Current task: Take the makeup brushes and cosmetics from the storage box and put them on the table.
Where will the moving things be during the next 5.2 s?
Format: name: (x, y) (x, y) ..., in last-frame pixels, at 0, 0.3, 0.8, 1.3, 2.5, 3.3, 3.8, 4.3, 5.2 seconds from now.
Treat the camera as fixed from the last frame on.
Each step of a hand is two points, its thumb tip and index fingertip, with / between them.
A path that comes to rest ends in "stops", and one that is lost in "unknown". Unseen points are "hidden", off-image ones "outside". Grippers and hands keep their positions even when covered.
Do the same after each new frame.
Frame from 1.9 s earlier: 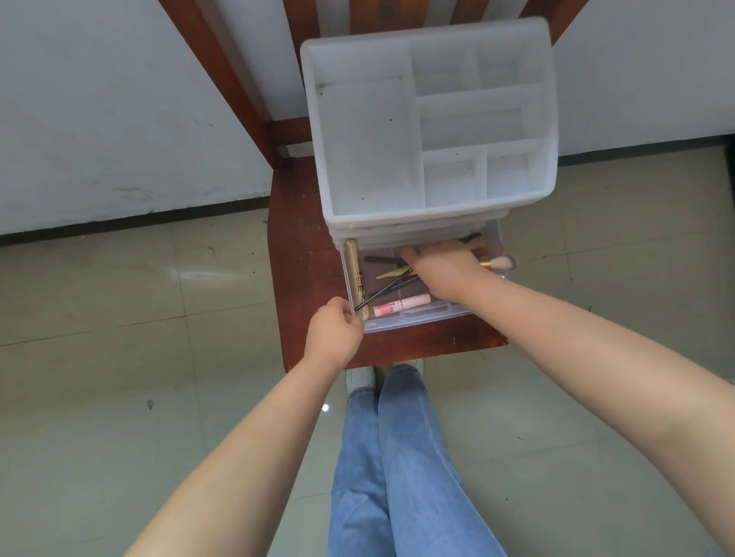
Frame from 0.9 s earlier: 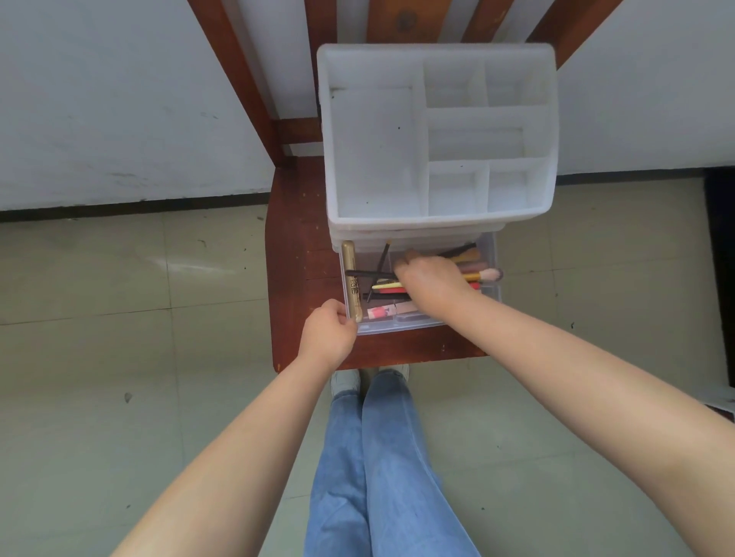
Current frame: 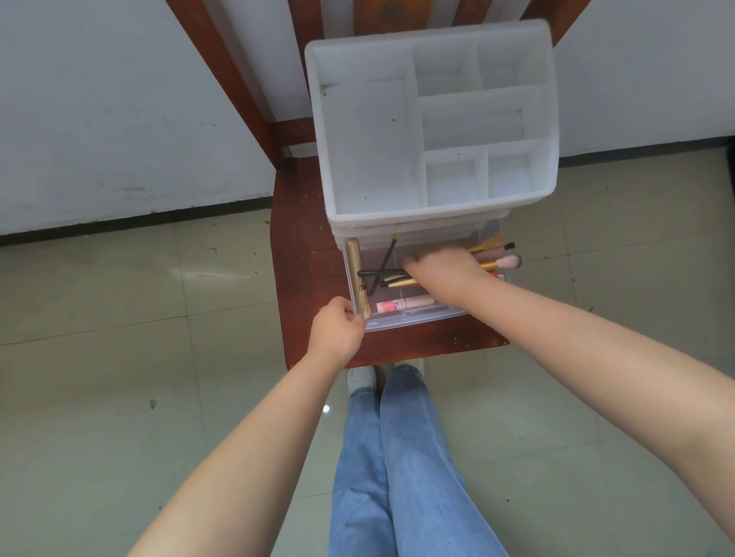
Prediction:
bunch of makeup brushes: (448, 269) (501, 319) (514, 324) (516, 318) (466, 298) (709, 330) hidden hidden hidden
gold mascara tube: (358, 278) (358, 278) (430, 270) (442, 294) (345, 321) (607, 258) hidden hidden hidden
pink cosmetic tube: (404, 303) (404, 303) (423, 296) hidden (332, 302) (535, 233) hidden hidden hidden
thin black and gold brush: (382, 264) (382, 264) (432, 265) (458, 290) (355, 294) (584, 248) hidden hidden hidden
clear plastic drawer: (425, 279) (425, 279) (425, 279) (425, 279) (420, 250) hidden hidden hidden hidden
left hand: (355, 314)/(353, 307) (385, 297)/(383, 281) (416, 292)/(405, 253) (420, 303)/(411, 302) (323, 318)/(319, 316) (507, 249)/(500, 243) unknown
right hand: (432, 268)/(409, 255) (473, 323)/(461, 313) (482, 323)/(464, 319) (482, 322)/(464, 308) (446, 300)/(432, 282) (606, 308)/(595, 282) unknown

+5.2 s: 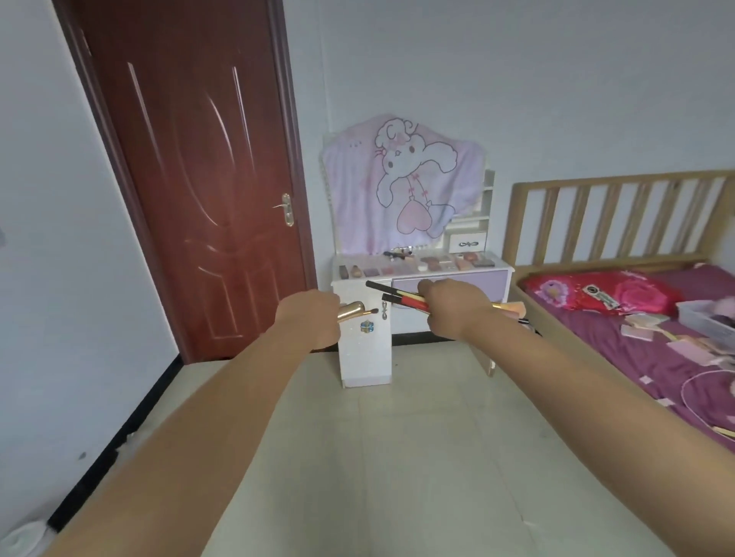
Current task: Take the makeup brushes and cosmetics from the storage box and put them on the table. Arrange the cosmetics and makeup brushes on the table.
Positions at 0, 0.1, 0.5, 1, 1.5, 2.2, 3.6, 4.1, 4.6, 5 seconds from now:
bunch of makeup brushes: (450, 307) (436, 289) (399, 225) (377, 214) (391, 220) (390, 244) (383, 243) stops
gold mascara tube: (349, 310) (348, 297) (342, 240) (338, 219) (363, 231) (379, 257) stops
thin black and gold brush: (365, 312) (362, 293) hidden hidden hidden (378, 246) stops
square dark foundation bottle: (343, 272) (343, 272) (343, 272) (343, 272) (343, 272) (343, 272) (343, 272) (345, 265) (343, 262) (330, 254)
left hand: (327, 315)/(328, 312) (329, 303)/(331, 296) (329, 246)/(333, 246) (329, 222)/(331, 223) (359, 237)/(359, 238) (383, 261)/(380, 260) (350, 275)/(338, 276) (344, 272)/(340, 272) (342, 268)/(338, 269) (330, 261)/(326, 260)
right hand: (439, 309)/(428, 298) (431, 298)/(422, 289) (402, 236)/(395, 234) (387, 223)/(383, 221) (395, 231)/(396, 228) (388, 256)/(389, 256) (359, 269)/(359, 269) (351, 261)/(353, 264) (347, 261)/(348, 264) (369, 241)/(367, 246)

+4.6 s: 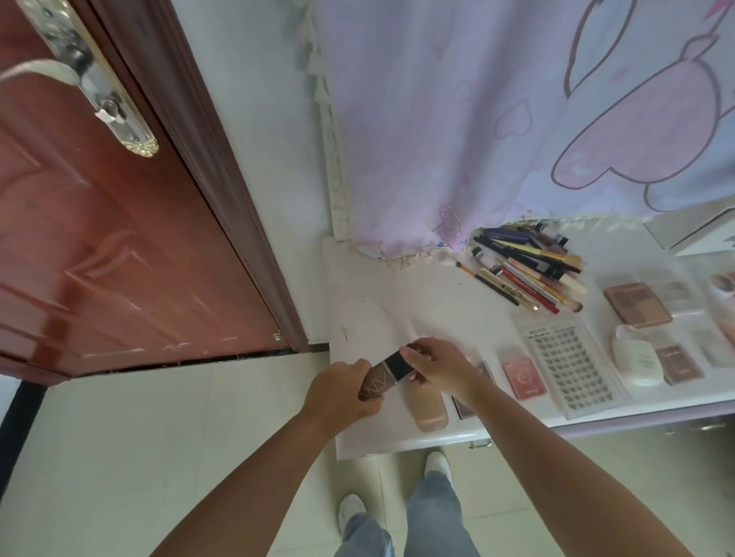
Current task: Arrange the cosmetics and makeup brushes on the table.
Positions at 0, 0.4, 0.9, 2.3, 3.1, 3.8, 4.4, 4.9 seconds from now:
square dark foundation bottle: (386, 373) (331, 343) (378, 332) (382, 380) stops
beige foundation bottle with round cap: (426, 403) (426, 403) (426, 403) (443, 392) (489, 252) (412, 186) (419, 206) (411, 237)
left hand: (380, 391)/(363, 374) (332, 361)/(316, 349) (386, 361)/(365, 356) (386, 397)/(352, 331) (450, 270)/(436, 260) (398, 218)/(379, 195) (342, 244)/(363, 212) (346, 266)/(355, 242)
right hand: (397, 350)/(398, 361) (486, 268)/(476, 288) (389, 302)/(390, 305) (433, 362)/(432, 350) (526, 183)/(526, 238) (456, 163)/(435, 143) (463, 176)/(459, 214) (449, 232)/(440, 220)

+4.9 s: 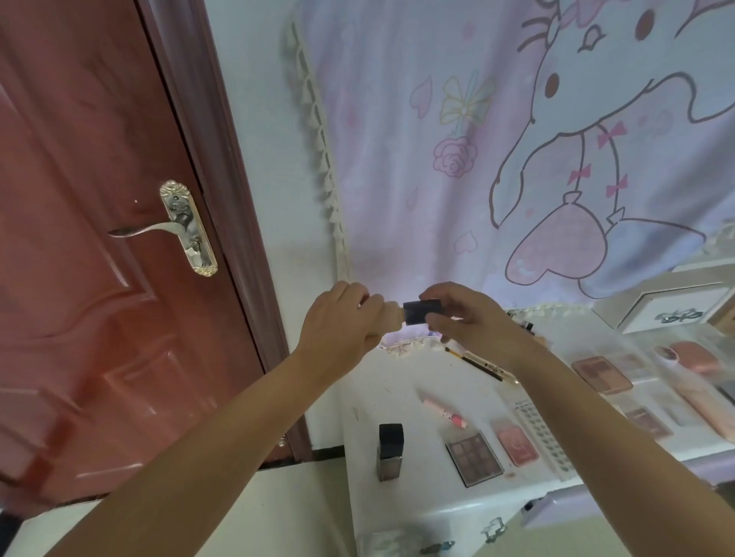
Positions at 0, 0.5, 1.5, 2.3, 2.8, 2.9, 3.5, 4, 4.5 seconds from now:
pink cosmetic tube: (443, 411) (443, 411) (443, 411) (449, 399) (484, 379) (491, 375) stops
beige foundation bottle with round cap: (402, 315) (399, 330) (470, 365) (432, 466) (428, 453) (428, 450) (423, 445) (428, 447) (427, 453)
nine-pan eyeshadow palette: (474, 459) (474, 459) (474, 459) (474, 459) (474, 459) (474, 459) (478, 457) (487, 451) (488, 447)
left hand: (362, 339)/(368, 321) (375, 365)/(371, 337) (472, 379)/(459, 358) (446, 468)/(427, 454) (444, 469)/(422, 453) (453, 469)/(413, 464) (441, 456)/(414, 455) (438, 450)/(428, 443) (425, 471)/(416, 453)
right hand: (425, 311)/(418, 303) (419, 340)/(411, 303) (495, 344)/(488, 333) (460, 399)/(455, 393) (475, 398)/(475, 393) (477, 440)/(468, 423) (494, 482)/(467, 448) stops

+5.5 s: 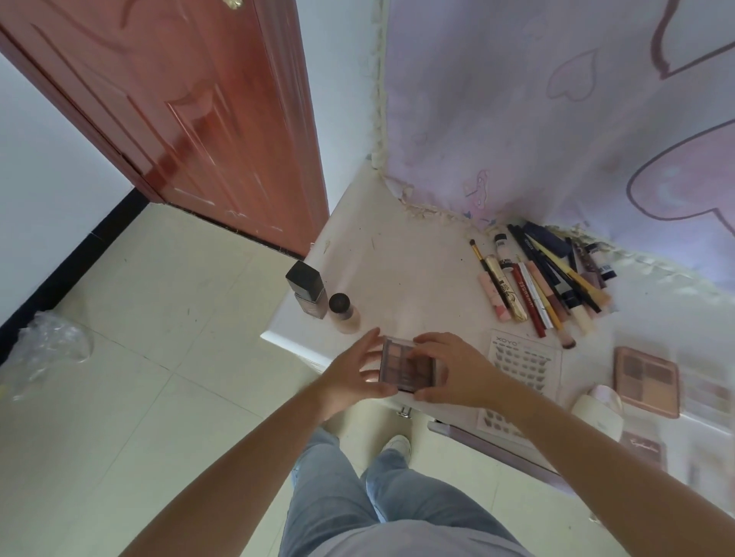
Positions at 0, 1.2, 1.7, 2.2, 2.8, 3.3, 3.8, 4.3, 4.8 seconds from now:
nine-pan eyeshadow palette: (408, 366) (390, 366) (389, 359) stops
pink blush compact: (457, 373) (457, 373) (457, 373) (459, 371) (459, 366) (456, 374) (441, 385) (438, 382) (446, 386)
clear false eyelash case: (519, 373) (519, 373) (519, 373) (519, 373) (519, 373) (519, 373) (519, 373) (519, 373) (535, 384)
left hand: (397, 393)/(383, 332) (372, 383)/(368, 357) (377, 373)/(365, 358) (373, 370)/(357, 354) (444, 384)/(454, 347) (435, 388)/(448, 345) (422, 397)/(425, 398) (421, 392)/(416, 393) (428, 364)/(426, 355)
right hand: (410, 391)/(402, 348) (413, 307)/(410, 325) (410, 312)/(410, 317) (444, 392)/(443, 351) (452, 390)/(446, 361) (460, 375)/(457, 357) (458, 343)/(450, 345) (476, 338)/(470, 328) (471, 393)/(523, 366)

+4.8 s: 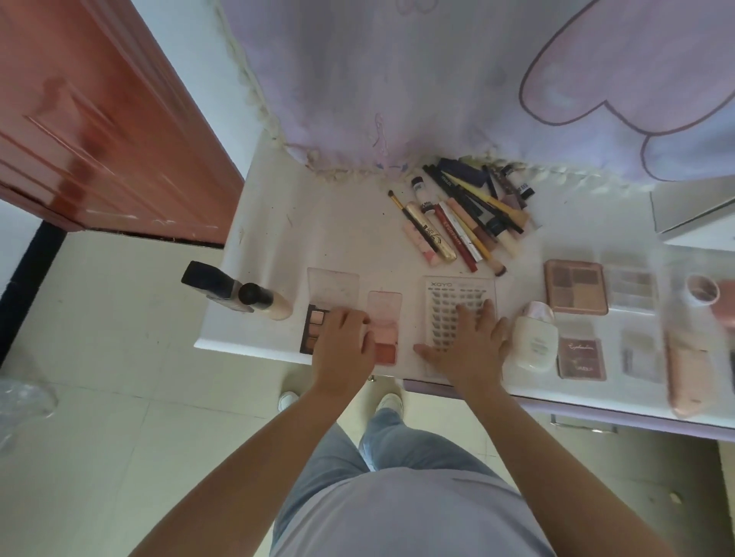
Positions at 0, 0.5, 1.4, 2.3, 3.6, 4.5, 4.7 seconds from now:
clear false eyelash case: (458, 322) (507, 339) (507, 312) (470, 233) (481, 275) (443, 379) (470, 372)
left hand: (364, 328)/(362, 318) (411, 287)/(404, 264) (434, 248)/(424, 226) (376, 215)/(406, 210) (393, 273)/(404, 188) (396, 375)/(409, 321) (430, 400)/(424, 338)
right hand: (416, 343)/(461, 304) (451, 346)/(470, 295) (450, 322)/(420, 267) (502, 196)/(497, 169) (430, 316)/(411, 211) (493, 267)/(487, 271) (483, 263)/(479, 270)

